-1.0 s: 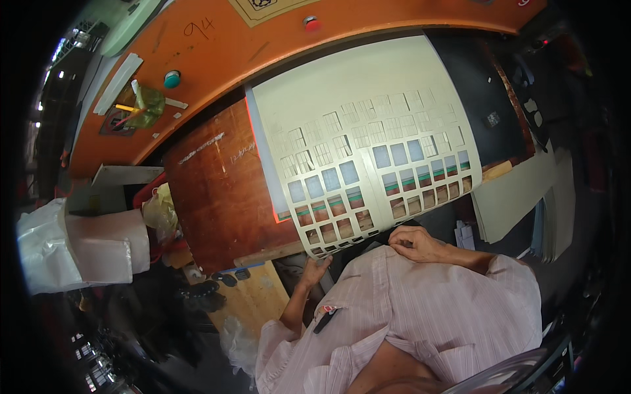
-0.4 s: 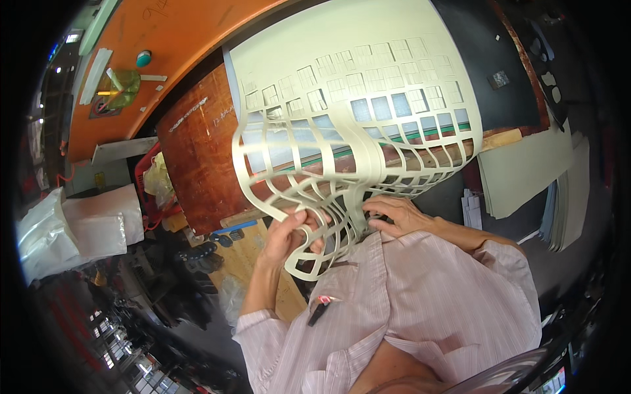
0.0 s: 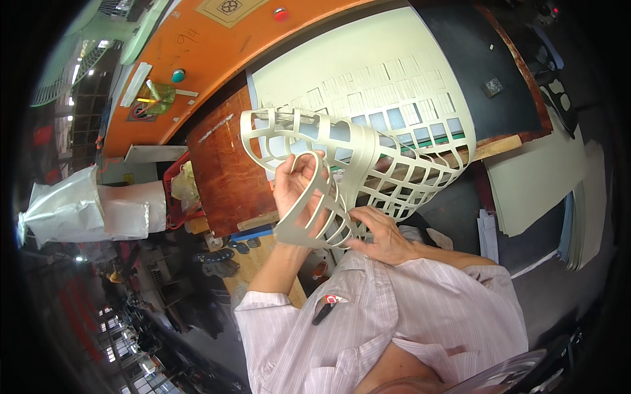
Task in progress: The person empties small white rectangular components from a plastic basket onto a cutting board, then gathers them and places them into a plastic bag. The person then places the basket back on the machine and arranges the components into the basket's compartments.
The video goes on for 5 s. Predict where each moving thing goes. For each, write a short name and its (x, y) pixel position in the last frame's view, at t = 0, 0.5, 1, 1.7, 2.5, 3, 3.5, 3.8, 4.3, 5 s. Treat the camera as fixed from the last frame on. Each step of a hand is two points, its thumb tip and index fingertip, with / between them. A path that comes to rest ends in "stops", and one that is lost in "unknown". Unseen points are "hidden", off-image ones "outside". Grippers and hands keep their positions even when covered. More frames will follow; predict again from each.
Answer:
cream die-cut lattice sheet: (365, 148) (380, 122) (377, 94) (379, 77) (386, 65) (385, 61) (384, 66) (383, 66) (389, 62) (392, 50)
small cream rectangular piece: hidden hidden hidden hidden (272, 125) (279, 112) (285, 113) (285, 113) (285, 113) hidden
left hand: (288, 157)/(313, 152) (290, 169)/(336, 163) (284, 150)/(267, 144) (284, 124)/(272, 121) (276, 122)/(279, 119) (287, 110)/(282, 111) (316, 122)/(297, 111) (317, 116)/(306, 108) (307, 131)/(295, 118) (311, 101)/(297, 97)
right hand: (350, 244)/(350, 215) (438, 165)/(430, 168) (487, 57)/(480, 68) (508, 17)/(499, 24) outside outside outside outside outside unknown

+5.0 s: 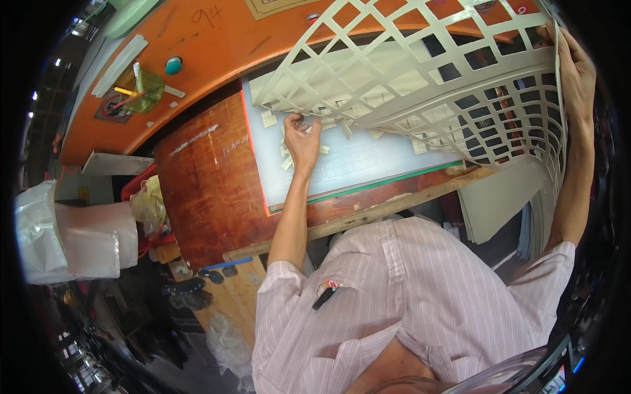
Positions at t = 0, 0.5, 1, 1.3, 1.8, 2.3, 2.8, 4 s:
small cream rectangular piece: (307, 121) (308, 122) (316, 139) (316, 139) (316, 139) (316, 139) hidden hidden
small cream rectangular piece: (268, 118) (268, 118) (268, 118) (269, 117) (271, 115) (290, 130) stops
small cream rectangular piece: hidden hidden hidden hidden hidden hidden (345, 127) (338, 145)
left hand: (319, 119)/(300, 113) (315, 119)/(313, 118) (284, 123)/(264, 114) (283, 123)/(275, 112) (277, 114)/(267, 107) (315, 143)/(302, 130) (348, 132)/(341, 122) (334, 151)/(332, 131)
right hand: (554, 36)/(544, 23) (552, 34)/(543, 22) (555, 33)/(546, 20) (554, 30)/(547, 20) (553, 27)/(545, 17) (547, 15)/(542, 30) (541, 16)/(535, 28) (538, 17)/(530, 28)

